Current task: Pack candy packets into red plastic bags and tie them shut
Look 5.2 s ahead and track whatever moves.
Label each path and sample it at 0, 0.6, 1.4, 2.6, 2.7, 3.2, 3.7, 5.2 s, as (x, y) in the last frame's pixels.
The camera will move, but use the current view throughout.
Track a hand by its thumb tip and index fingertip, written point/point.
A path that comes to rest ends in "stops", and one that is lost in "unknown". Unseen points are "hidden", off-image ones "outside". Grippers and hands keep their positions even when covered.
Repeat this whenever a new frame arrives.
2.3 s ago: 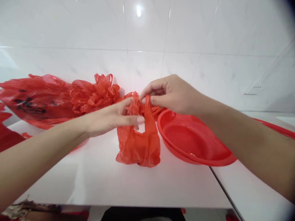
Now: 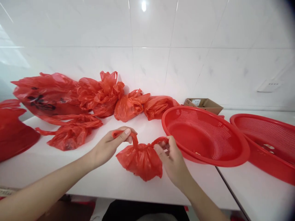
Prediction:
red plastic bag with candy: (142, 160) (144, 162) (139, 161) (124, 151) (113, 152) (110, 155) (60, 146) (71, 133)
left hand: (131, 129)/(134, 140) (141, 143)/(145, 142) (127, 133)/(117, 139) (120, 135)/(114, 135) (107, 128)/(98, 130) (111, 155)/(115, 152) (67, 134)/(64, 138) (74, 124)/(82, 125)
right hand: (156, 146)/(160, 148) (157, 154)/(161, 155) (162, 172)/(170, 184) (150, 134)/(150, 142) (141, 137)/(143, 144) (137, 141)/(140, 148) (134, 147)/(135, 152) (130, 154)/(132, 159)

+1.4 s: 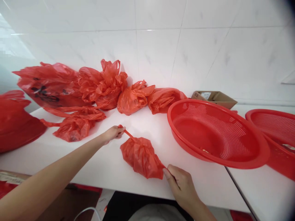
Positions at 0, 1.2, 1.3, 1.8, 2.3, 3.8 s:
red plastic bag with candy: (142, 157) (125, 150) (112, 150) (110, 151) (62, 138) (73, 124)
left hand: (129, 127)/(119, 133) (122, 129)/(115, 128) (108, 121)/(98, 123) (113, 149)/(117, 146) (68, 126)/(66, 129) (76, 116)/(84, 116)
right hand: (165, 169)/(174, 181) (155, 129)/(154, 138) (144, 132)/(146, 139) (140, 136)/(142, 143) (136, 141)/(137, 147) (132, 148)/(135, 153)

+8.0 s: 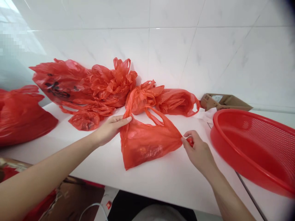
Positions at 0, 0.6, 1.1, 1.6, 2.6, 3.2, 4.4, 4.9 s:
red plastic bag with candy: (147, 141) (147, 147) (147, 153) (150, 144) (152, 148) (168, 150) (163, 155) (90, 143)
left hand: (132, 118)/(137, 125) (141, 136)/(140, 142) (139, 138)/(138, 146) (129, 111)/(128, 116) (161, 135)/(162, 139) (154, 121)/(159, 116) (158, 148)/(163, 146) (100, 117)/(102, 120)
right hand: (184, 139)/(186, 140) (145, 142)/(142, 145) (152, 154)/(144, 155) (184, 124)/(205, 117) (170, 127)/(161, 130) (162, 119)/(154, 120) unknown

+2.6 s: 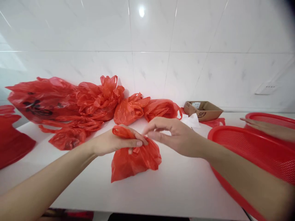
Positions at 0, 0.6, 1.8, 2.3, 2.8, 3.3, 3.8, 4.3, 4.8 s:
red plastic bag with candy: (135, 157) (151, 158) (152, 165) (74, 163) (71, 149) stops
red plastic bag: hidden hidden hidden hidden hidden hidden (153, 150) (158, 152) (164, 150)
red plastic colander basket: (258, 169) (258, 169) hidden hidden (234, 144) stops
left hand: (143, 144)/(145, 148) (138, 132)/(142, 127) (146, 158)/(151, 155) (86, 133)/(88, 136) unknown
right hand: (147, 136)/(141, 140) (145, 130)/(138, 131) unknown

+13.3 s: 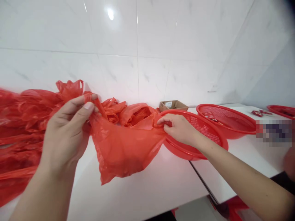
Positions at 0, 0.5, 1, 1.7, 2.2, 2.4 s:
red plastic bag: (127, 147) (123, 141) (126, 142) (123, 142) (119, 163) (122, 168)
left hand: (95, 103)/(95, 96) (92, 110)/(90, 101) (100, 112)/(101, 106) (112, 116)/(109, 101) (134, 127)/(130, 135) (127, 120)/(124, 130)
right hand: (168, 126)/(157, 126) (155, 117)/(148, 100) (138, 116)/(136, 103) (121, 106)/(128, 98) (96, 112)/(98, 111) (130, 125)/(119, 117)

